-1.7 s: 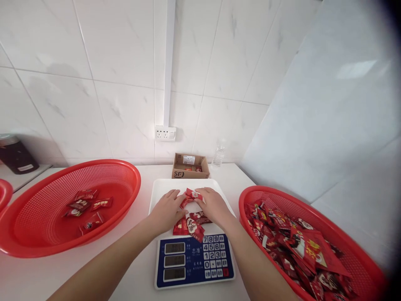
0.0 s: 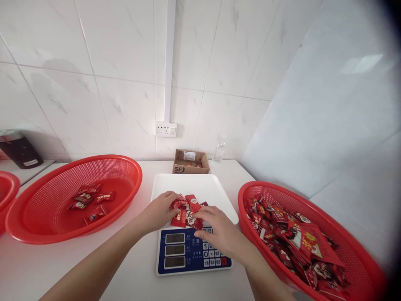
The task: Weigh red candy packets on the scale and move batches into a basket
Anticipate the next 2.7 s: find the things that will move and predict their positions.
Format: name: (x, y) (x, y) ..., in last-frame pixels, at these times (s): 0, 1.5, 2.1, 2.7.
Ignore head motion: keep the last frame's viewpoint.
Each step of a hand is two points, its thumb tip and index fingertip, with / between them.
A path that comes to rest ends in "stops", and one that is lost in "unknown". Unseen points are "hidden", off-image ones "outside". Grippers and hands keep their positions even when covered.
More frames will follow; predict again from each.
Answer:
small red candy packet with round emblem: (179, 204) (186, 199) stops
left hand: (177, 207)/(182, 205) (184, 222)/(191, 210) stops
right hand: (196, 232)/(192, 218) (206, 206)/(200, 198) (200, 204)/(195, 199) (195, 204)/(192, 199)

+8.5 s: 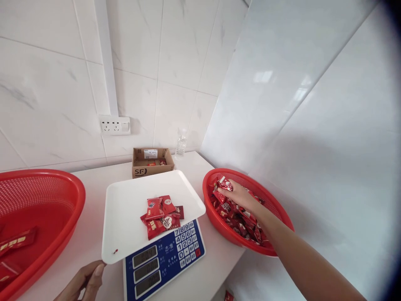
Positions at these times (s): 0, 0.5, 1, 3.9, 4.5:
red candy packet with white round logo: (225, 184) (235, 190) (244, 196) (225, 205) (223, 207)
right hand: (218, 189)/(220, 182) (229, 193)/(229, 188) (235, 194)/(239, 194) (225, 205)/(224, 200) (220, 208)/(221, 203)

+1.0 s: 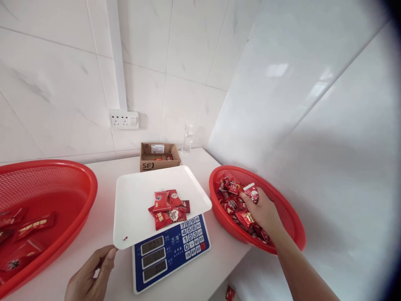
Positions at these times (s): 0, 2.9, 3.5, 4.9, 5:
red candy packet with white round logo: (252, 193) (232, 202) (229, 203) (225, 201) (225, 201)
left hand: (116, 255)/(113, 254) (112, 250)/(114, 256) (113, 250)/(114, 256) (97, 248)/(71, 224) (86, 241)/(54, 217)
right hand: (242, 191)/(246, 192) (231, 202)/(230, 197) (226, 204)/(227, 200) (226, 204)/(226, 197) (226, 204)/(226, 196)

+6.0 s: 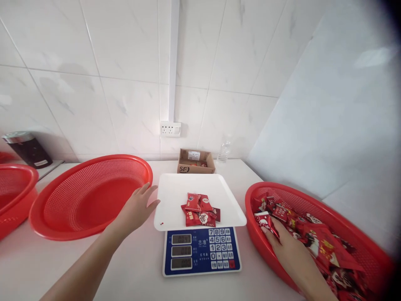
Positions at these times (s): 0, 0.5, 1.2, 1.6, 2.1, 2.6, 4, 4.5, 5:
red candy packet with white round logo: (266, 222) (265, 221) (264, 222) (264, 222) (265, 222) (264, 220) (185, 203) stops
red candy packet with gold lettering: (190, 217) (190, 217) (193, 212) (170, 208) (136, 203) (98, 198) stops
bunch of dark red candy packets: (207, 214) (207, 214) (207, 214) (207, 214) (207, 214) (213, 205) (124, 205) stops
left hand: (157, 198)/(156, 187) (190, 208)/(188, 189) (200, 212)/(206, 195) (169, 191)/(187, 186) (168, 191)/(172, 177) (214, 212)/(213, 208) (152, 225)/(154, 209) stops
right hand: (267, 226)/(266, 219) (266, 226)/(266, 218) (267, 226)/(267, 218) (267, 226)/(266, 217) (267, 225)/(267, 217) (268, 226)/(266, 218) (202, 199)/(201, 186) unknown

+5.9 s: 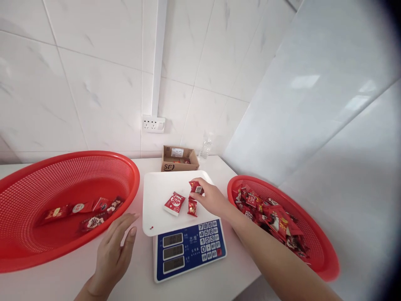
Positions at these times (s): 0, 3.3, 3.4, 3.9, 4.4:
red candy packet with white label: (197, 187) (181, 216) stops
small shiny red candy packet: hidden hidden (244, 198) (192, 189) (201, 188)

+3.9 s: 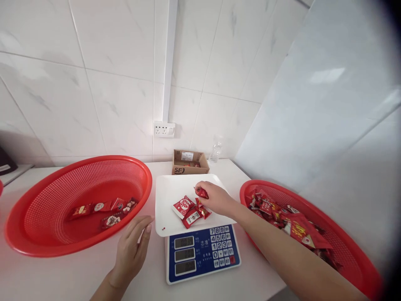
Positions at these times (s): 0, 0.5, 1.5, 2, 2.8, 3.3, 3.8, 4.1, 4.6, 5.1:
small shiny red candy packet: (202, 192) (210, 192) (205, 202) (209, 206) (200, 207) hidden hidden hidden hidden hidden
right hand: (205, 199)/(198, 193) (203, 198)/(200, 184) (210, 216)/(202, 210) (217, 219)/(212, 222) (195, 216)/(195, 197) (183, 219)/(186, 195) (186, 221)/(186, 196) (181, 222)/(180, 201) (183, 224)/(182, 208) (189, 222)/(183, 202)

